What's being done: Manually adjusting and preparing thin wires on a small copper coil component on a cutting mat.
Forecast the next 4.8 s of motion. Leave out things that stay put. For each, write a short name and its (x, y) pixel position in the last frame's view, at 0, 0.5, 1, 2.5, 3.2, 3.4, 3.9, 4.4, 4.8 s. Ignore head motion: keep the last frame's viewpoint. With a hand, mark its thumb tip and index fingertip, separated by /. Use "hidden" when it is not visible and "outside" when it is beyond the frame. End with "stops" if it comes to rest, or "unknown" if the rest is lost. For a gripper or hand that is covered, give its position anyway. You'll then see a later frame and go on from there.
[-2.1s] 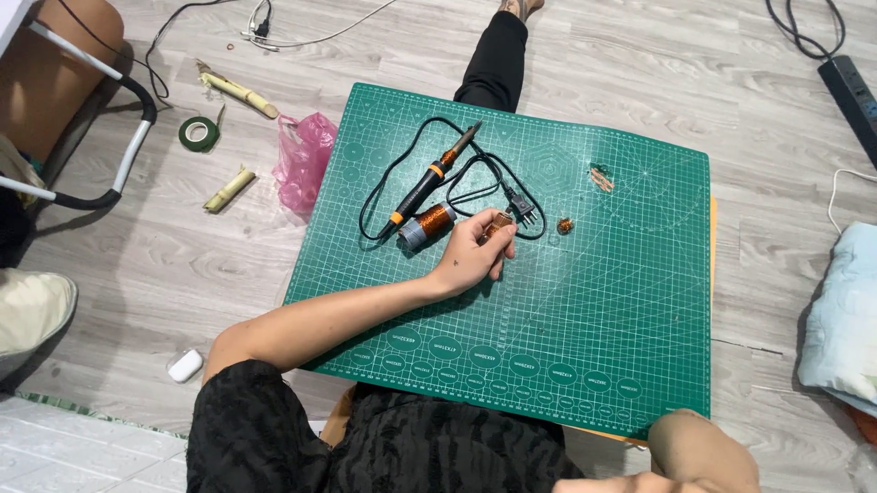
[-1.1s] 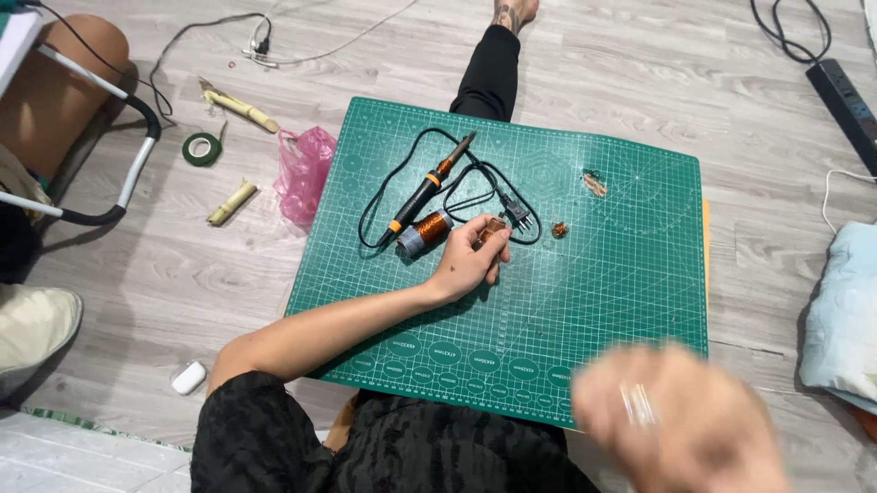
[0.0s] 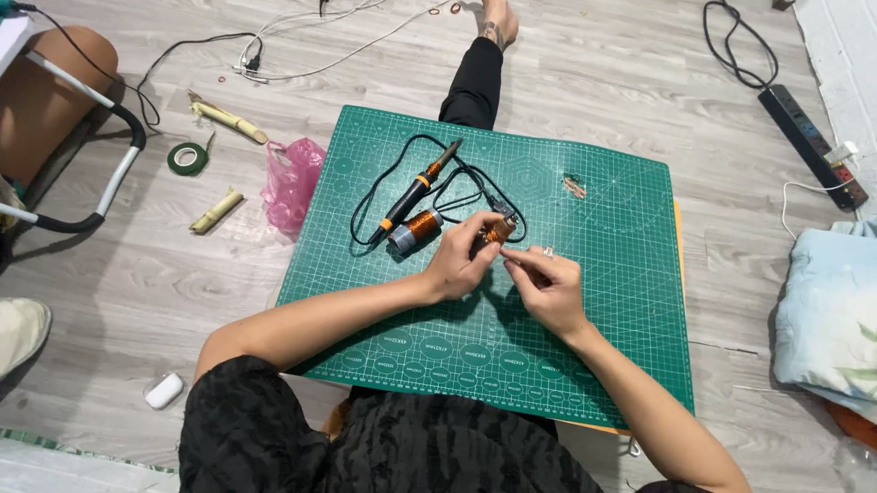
dark cylindrical component with copper coil: (493, 234) (498, 239) (494, 229) (501, 233) (521, 290) (520, 290) (510, 265) (503, 228) (497, 230)
small copper wire bundle: (540, 278) (545, 270) hidden (547, 249) hidden hidden hidden hidden (532, 271)
left hand: (496, 242)/(507, 222) (497, 246)/(503, 227) (491, 233)/(500, 219) (507, 241)/(501, 234) (518, 299)/(526, 281) (517, 299)/(529, 281) (516, 277)/(522, 249) (500, 230)/(506, 215) (489, 219)/(504, 214)
right hand: (506, 262)/(499, 255) (519, 251)/(511, 243) (527, 252)/(508, 244) (524, 248)/(523, 238) (530, 241)/(533, 245) (534, 243)/(535, 245) (529, 251)/(531, 253) (532, 239)/(529, 245) (526, 247)/(521, 250)

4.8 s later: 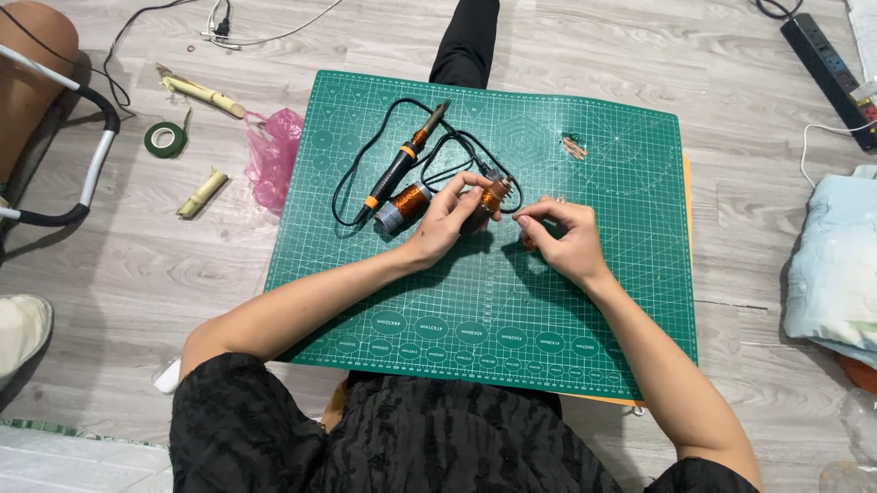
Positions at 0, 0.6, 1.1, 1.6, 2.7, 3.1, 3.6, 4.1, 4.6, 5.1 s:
dark cylindrical component with copper coil: (488, 201) (473, 189) (475, 196) (477, 197) (476, 199) (476, 199) (481, 205) (473, 200) (474, 198) (480, 206)
left hand: (479, 190)/(495, 183) (485, 192)/(493, 194) (493, 201)/(497, 201) (493, 203)/(497, 202) (492, 206)/(500, 203) (493, 206)/(500, 203) (498, 213)/(505, 207) (491, 205)/(496, 204) (489, 204)/(496, 204) (496, 215)/(502, 214)
right hand: (519, 218)/(514, 221) (520, 219)/(535, 184) (510, 220)/(517, 209) (522, 209)/(530, 201) (511, 217)/(514, 209) (503, 241)/(502, 232) (517, 216)/(524, 203) (519, 214)/(525, 199) (518, 216)/(518, 209) (522, 214)/(538, 209)

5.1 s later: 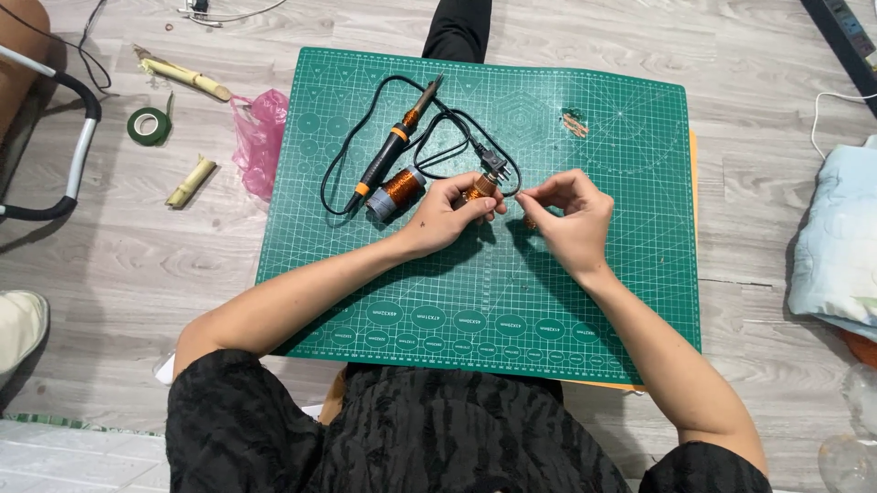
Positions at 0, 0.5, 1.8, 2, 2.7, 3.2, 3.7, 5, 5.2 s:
dark cylindrical component with copper coil: (477, 190) (477, 190) (467, 181) (467, 181) (467, 181) (469, 186) (480, 204) (455, 177) (446, 173)
small copper wire bundle: (529, 220) (534, 213) (520, 228) (517, 226) (531, 250) (521, 246) hidden (586, 183) (605, 181)
left hand: (493, 200)/(500, 199) (492, 199)/(498, 197) (482, 186)/(489, 187) (483, 187)/(488, 187) (484, 186)/(489, 186) (487, 190)/(493, 191) (504, 209)/(509, 205) (471, 175)/(478, 181) (464, 170)/(470, 176)
right hand: (521, 198)/(537, 193) (543, 179)/(560, 177) (531, 205)/(538, 183) (527, 207)/(537, 186) (513, 237)/(519, 199) (504, 232)/(516, 188) (512, 217)/(525, 179) (594, 150)/(619, 147) (616, 143)/(636, 146)

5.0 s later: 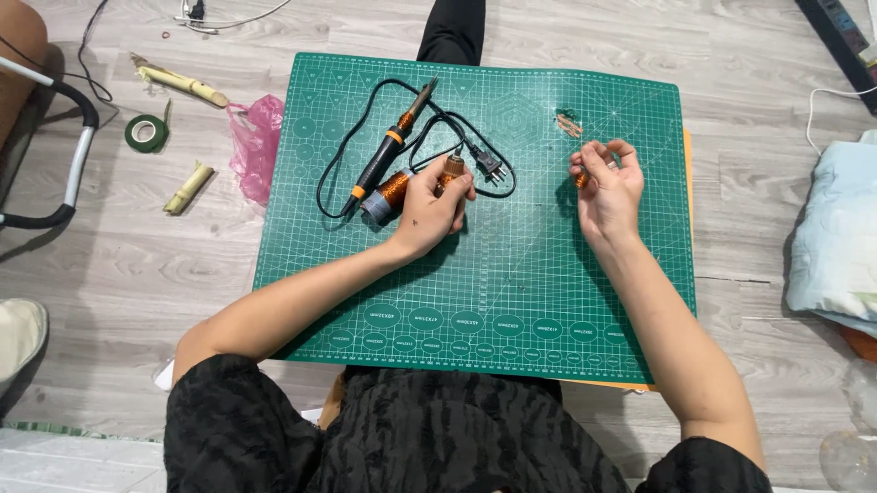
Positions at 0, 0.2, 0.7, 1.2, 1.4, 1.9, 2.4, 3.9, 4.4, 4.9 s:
dark cylindrical component with copper coil: (448, 177) (439, 173) (422, 154) (453, 188) (453, 180) (455, 182) (458, 183) (455, 178) (464, 191) (497, 234)
small copper wire bundle: (581, 179) (600, 177) (618, 176) (628, 168) (621, 169) (622, 165) (622, 165) (592, 177) stops
left hand: (464, 174)/(471, 180) (457, 170)/(463, 176) (440, 153)/(445, 159) (472, 188)/(473, 192) (470, 185)/(475, 191) (472, 184)/(476, 193) (474, 186)/(479, 190) (452, 169)/(473, 181) (457, 191)/(481, 190) (494, 249)/(512, 207)
right hand: (588, 146)/(613, 142) (609, 138)/(630, 141) (621, 133)/(646, 156) (636, 126)/(658, 165) (627, 130)/(651, 167) (624, 131)/(647, 164) (621, 131)/(646, 162) (492, 208)/(469, 198) (506, 205)/(480, 200) (503, 203)/(493, 189)

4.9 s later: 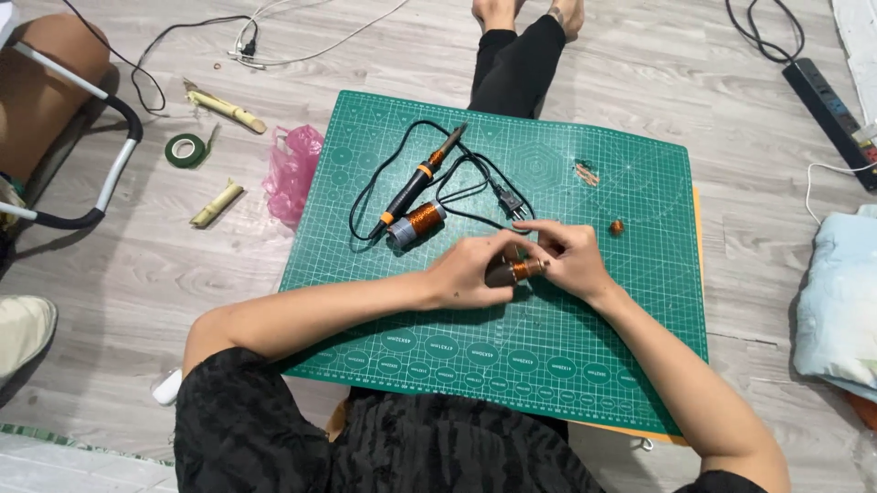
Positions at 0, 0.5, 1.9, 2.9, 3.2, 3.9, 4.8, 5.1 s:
dark cylindrical component with copper coil: (515, 271) (516, 274) (525, 257) (519, 264) (521, 263) (507, 238) (529, 269) (528, 275)
left hand: (512, 284)/(532, 248) (514, 285)/(515, 266) (519, 266)/(531, 241) (519, 279)/(530, 233) (520, 279)/(529, 241) (515, 251)/(512, 227) (525, 277)/(533, 257) (525, 285)/(533, 265)
right hand: (522, 243)/(515, 230) (528, 243)/(527, 245) (537, 242)/(528, 240) (536, 231)/(535, 235) (536, 235)/(535, 239) (528, 243)/(525, 250) (540, 243)/(535, 241) (542, 234)/(543, 232)

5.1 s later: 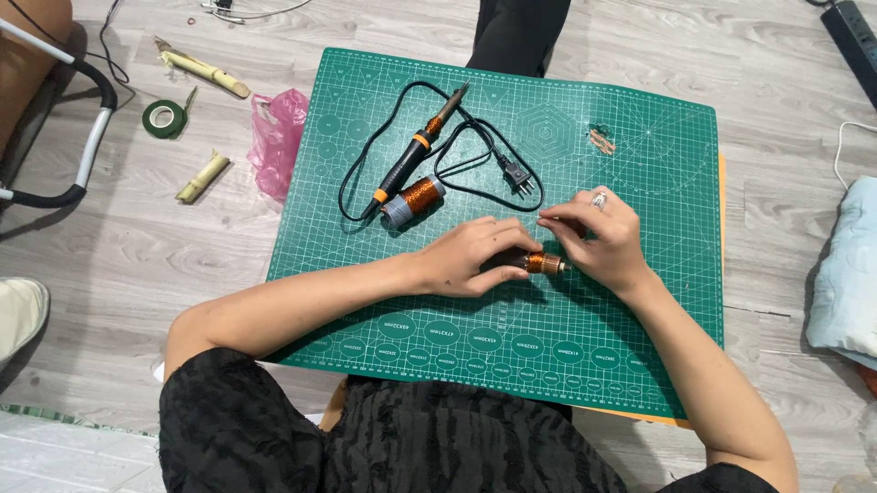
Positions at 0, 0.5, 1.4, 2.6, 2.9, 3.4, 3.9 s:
dark cylindrical component with copper coil: (529, 262) (530, 269) (527, 267) (507, 212) (510, 222) (508, 214) (524, 230)
left hand: (525, 273)/(534, 250) (525, 281)/(534, 258) (528, 282)/(541, 248) (517, 224)/(513, 200) (520, 233)/(519, 206) (514, 227)/(515, 202) (521, 237)/(530, 219)
right hand: (545, 215)/(546, 214) (546, 209)/(547, 210) (554, 219)/(552, 225) (535, 235)/(541, 245) (535, 247)/(535, 248) (537, 238)/(535, 239) (536, 236)/(545, 245)

